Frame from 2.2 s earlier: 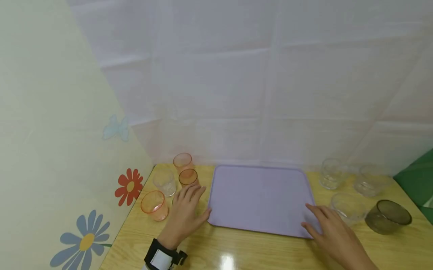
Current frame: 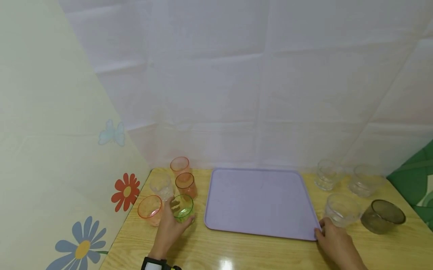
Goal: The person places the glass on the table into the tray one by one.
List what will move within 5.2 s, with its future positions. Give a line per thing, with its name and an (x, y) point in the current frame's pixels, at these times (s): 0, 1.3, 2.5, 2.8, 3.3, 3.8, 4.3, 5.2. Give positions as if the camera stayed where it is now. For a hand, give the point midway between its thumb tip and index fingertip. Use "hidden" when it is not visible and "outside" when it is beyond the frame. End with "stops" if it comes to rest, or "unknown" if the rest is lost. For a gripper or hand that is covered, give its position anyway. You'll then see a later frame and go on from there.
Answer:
green glass cup: (183, 208) (197, 202) (216, 185) (217, 183) (218, 178) (219, 173) (219, 171) (222, 171)
left hand: (192, 208) (209, 200) (226, 183) (228, 180) (228, 176) (228, 171) (228, 169) (230, 168)

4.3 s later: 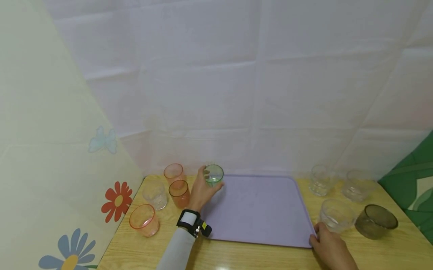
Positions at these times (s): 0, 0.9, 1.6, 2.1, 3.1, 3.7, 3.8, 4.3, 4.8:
left hand: (223, 175) (225, 174) (225, 173) (222, 172) (214, 177) (196, 183) (194, 183) (189, 185) (189, 186)

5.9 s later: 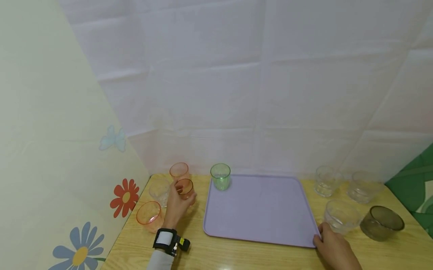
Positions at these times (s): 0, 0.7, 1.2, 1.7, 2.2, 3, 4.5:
purple glass cup: (185, 191) (187, 190) (195, 188) (204, 189) (213, 190) (217, 193) (217, 195)
left hand: (195, 186) (197, 186) (206, 184) (215, 186) (224, 188) (229, 190) (222, 190)

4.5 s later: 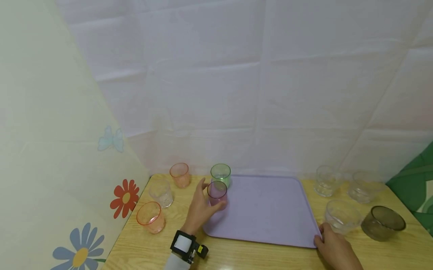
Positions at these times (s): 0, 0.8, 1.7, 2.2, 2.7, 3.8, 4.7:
left hand: (223, 191) (210, 196) (189, 200) (174, 203) (160, 206) (160, 209) (160, 212)

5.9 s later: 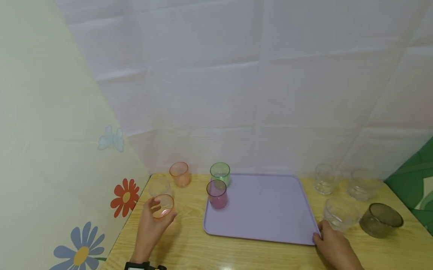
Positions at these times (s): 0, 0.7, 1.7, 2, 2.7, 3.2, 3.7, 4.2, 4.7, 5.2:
pink glass cup: (162, 209) (175, 208) (197, 210) (204, 211) (211, 212) (212, 213) (213, 215) stops
left hand: (174, 205) (186, 205) (209, 208) (215, 209) (222, 210) (224, 211) (225, 212) (227, 213) (226, 213) (211, 203)

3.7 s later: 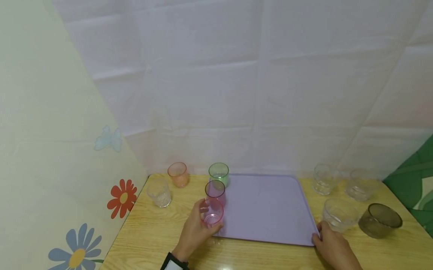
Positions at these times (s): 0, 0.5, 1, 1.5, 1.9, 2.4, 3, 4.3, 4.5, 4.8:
left hand: (224, 212) (226, 214) (225, 214) (209, 203) (193, 196) (173, 197) (165, 192) (166, 189) stops

